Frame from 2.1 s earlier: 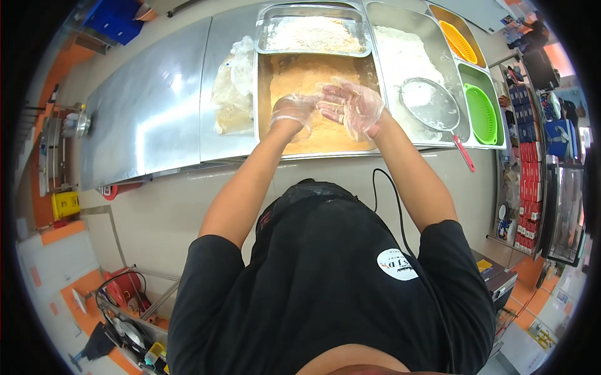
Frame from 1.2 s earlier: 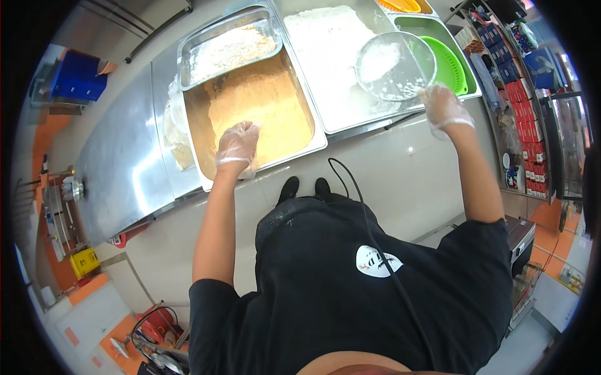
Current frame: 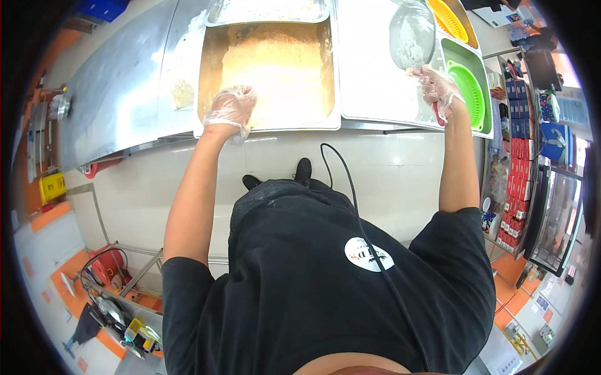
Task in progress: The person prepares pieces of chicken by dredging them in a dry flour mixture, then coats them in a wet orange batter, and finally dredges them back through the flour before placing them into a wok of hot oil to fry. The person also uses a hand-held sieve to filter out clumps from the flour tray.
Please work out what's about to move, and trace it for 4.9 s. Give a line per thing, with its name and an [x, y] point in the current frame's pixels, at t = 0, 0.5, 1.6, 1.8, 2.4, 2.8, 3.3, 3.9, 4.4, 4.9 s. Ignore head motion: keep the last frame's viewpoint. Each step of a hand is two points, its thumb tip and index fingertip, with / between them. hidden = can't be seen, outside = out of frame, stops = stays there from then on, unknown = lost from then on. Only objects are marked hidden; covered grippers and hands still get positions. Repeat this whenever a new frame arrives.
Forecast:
round metal sieve with red handle: [413, 37] [408, 32] [314, 38] [302, 54] [292, 51] [295, 81] [302, 78] [290, 77] [283, 72] [297, 62]
left hand: [254, 89]/[249, 96] [242, 77]/[241, 81] [305, 106]/[316, 96] [283, 88]/[278, 81] [274, 85]/[266, 82] [293, 75]/[291, 85] [265, 83]/[264, 71] [274, 87]/[272, 85] [258, 63]/[259, 58] [265, 55]/[261, 54]
right hand: [424, 64]/[415, 69] [429, 73]/[422, 81] [372, 96]/[377, 94] [351, 94]/[355, 96] [330, 76]/[334, 71] [340, 81]/[352, 85] [342, 84]/[354, 87] [331, 97]/[329, 97] [334, 91]/[333, 93] [328, 88]/[332, 88]

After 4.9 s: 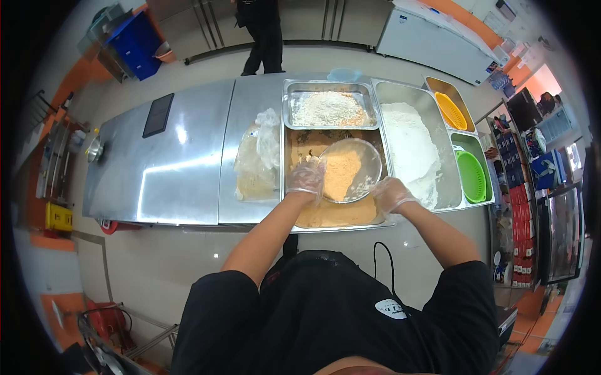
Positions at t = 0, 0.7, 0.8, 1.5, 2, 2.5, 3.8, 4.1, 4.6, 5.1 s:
round metal sieve with red handle: [350, 171] [340, 181] [345, 178] [348, 183] [347, 183] [354, 170] [345, 183] [350, 174] [346, 183] [351, 174]

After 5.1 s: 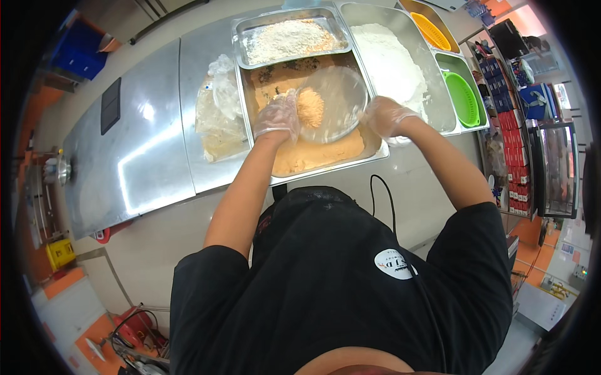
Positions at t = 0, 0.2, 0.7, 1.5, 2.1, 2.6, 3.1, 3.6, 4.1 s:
round metal sieve with red handle: [332, 105] [333, 108] [324, 121] [326, 116] [336, 109] [338, 22] [324, 10] [366, 50] [353, 92]
left hand: [290, 96]/[284, 94] [290, 96]/[283, 95] [291, 94]/[285, 94] [289, 104]/[283, 97] [291, 103]/[285, 90] [284, 100]/[280, 89] [286, 93]/[284, 92] [282, 84]/[274, 91] [283, 117]/[275, 117]
right hand: [362, 115]/[369, 119] [361, 119]/[371, 122] [360, 116]/[373, 123] [369, 117]/[376, 121] [377, 119]/[381, 123] [384, 41]/[383, 35] [368, 30]/[363, 22] [384, 103]/[382, 94] [371, 147]/[368, 133]

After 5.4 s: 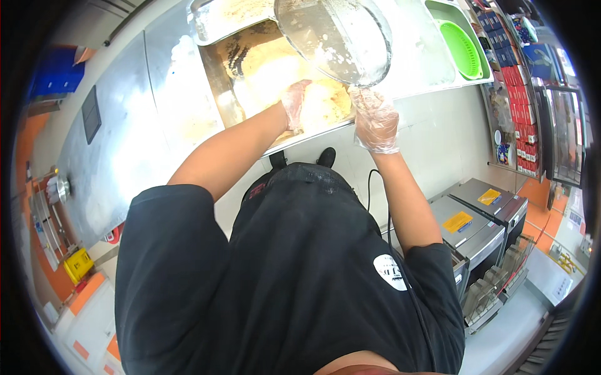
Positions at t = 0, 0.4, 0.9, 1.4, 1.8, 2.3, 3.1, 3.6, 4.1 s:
round metal sieve with red handle: [335, 39] [298, 63] [317, 48] [319, 48] [313, 54] [305, 75] [299, 75] [302, 74] [307, 62]
left hand: [314, 80]/[336, 87] [268, 46]/[293, 49] [340, 110]/[348, 102] [325, 113]/[334, 106] [293, 115]/[289, 119] [261, 60]/[258, 50] [263, 63]/[258, 54] stops
right hand: [362, 103]/[353, 88] [352, 100]/[348, 90] [355, 103]/[352, 94] [353, 102]/[350, 90] [353, 95]/[350, 89] [346, 90]/[346, 90] [345, 83]/[347, 88] [339, 85]/[354, 91] [342, 78]/[357, 85]

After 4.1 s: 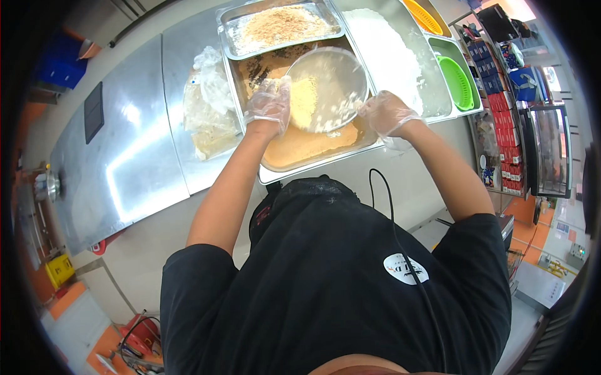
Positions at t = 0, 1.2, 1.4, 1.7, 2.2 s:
round metal sieve with red handle: [327, 90] [334, 92] [335, 92] [331, 108] [340, 88]
right hand: [358, 107]/[369, 114] [368, 114]/[381, 121] [371, 106]/[382, 118] [369, 109]/[386, 122] [369, 103]/[387, 117]

